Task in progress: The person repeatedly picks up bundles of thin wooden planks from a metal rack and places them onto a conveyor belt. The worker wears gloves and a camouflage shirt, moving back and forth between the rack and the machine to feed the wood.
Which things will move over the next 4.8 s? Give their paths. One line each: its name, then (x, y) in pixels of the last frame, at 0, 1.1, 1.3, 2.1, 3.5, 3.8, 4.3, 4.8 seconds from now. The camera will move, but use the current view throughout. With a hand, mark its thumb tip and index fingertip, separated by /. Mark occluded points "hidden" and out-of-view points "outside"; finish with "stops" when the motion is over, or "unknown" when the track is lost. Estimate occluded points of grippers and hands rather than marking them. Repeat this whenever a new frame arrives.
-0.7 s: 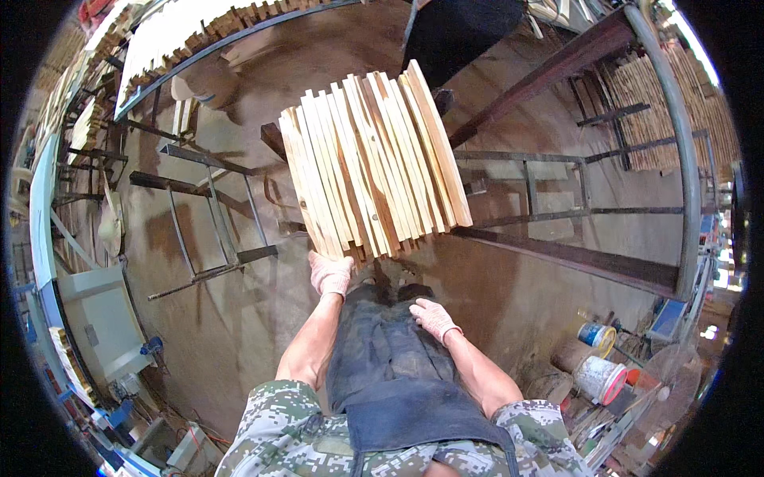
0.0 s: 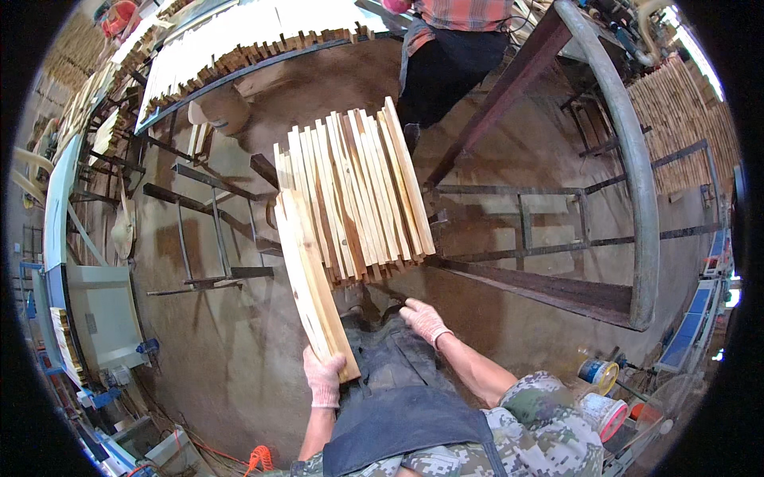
large bundle of wooden planks: (358, 191) (343, 198) (345, 197) (367, 275) (368, 265) (271, 296) (157, 359) (105, 340)
small bunch of pale planks: (313, 286) (354, 189) (356, 189) (379, 273) (382, 264) (267, 296) (149, 357) (97, 333)
left hand: (341, 354)/(320, 342) (321, 237)/(297, 227) (327, 229)/(301, 226) (327, 310)/(331, 316) (333, 324)/(334, 311) (260, 362)/(267, 346) (176, 404)/(184, 392) (115, 375)/(122, 369)
right hand: (401, 309)/(408, 300) (390, 223)/(412, 199) (403, 197)/(428, 191) (426, 277)/(436, 275) (430, 266)/(420, 249) (316, 288)/(309, 266) (154, 345)/(160, 330) (95, 314)/(102, 310)

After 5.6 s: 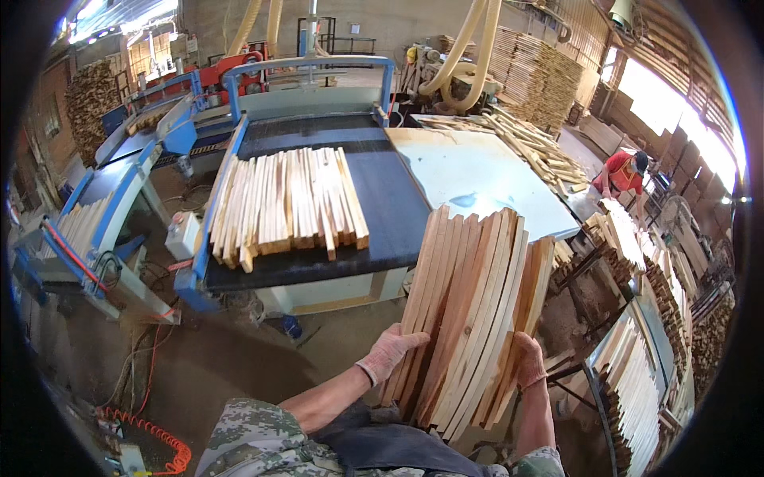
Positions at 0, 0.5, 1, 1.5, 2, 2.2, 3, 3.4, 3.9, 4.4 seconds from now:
large bundle of wooden planks: (468, 316) (452, 227) (410, 203) (387, 198) (394, 196) (397, 191) (388, 192) stops
small bunch of pale planks: (487, 320) (464, 221) (416, 195) (382, 189) (385, 183) (391, 180) (406, 175) (443, 186) (451, 179) (443, 180)
small bunch of brownish planks: hidden hidden hidden hidden (421, 192) (426, 190) (461, 193) (469, 196) (467, 193) (460, 177)
left hand: (428, 334)/(420, 332) (429, 228)/(423, 237) (396, 202)/(365, 207) (376, 193)/(350, 188) (399, 202)/(374, 175) (406, 199)/(383, 173) (418, 176)/(396, 159) (460, 191)/(442, 175) (453, 187)/(442, 173) (207, 224)/(174, 217)
right hand: (521, 333)/(512, 333) (494, 222)/(486, 228) (445, 186)/(441, 191) (412, 181)/(412, 191) (412, 182)/(424, 176) (420, 180)/(427, 174) (458, 185)/(462, 177) (465, 184)/(472, 178) (460, 186)/(474, 175) (444, 181)/(451, 166)

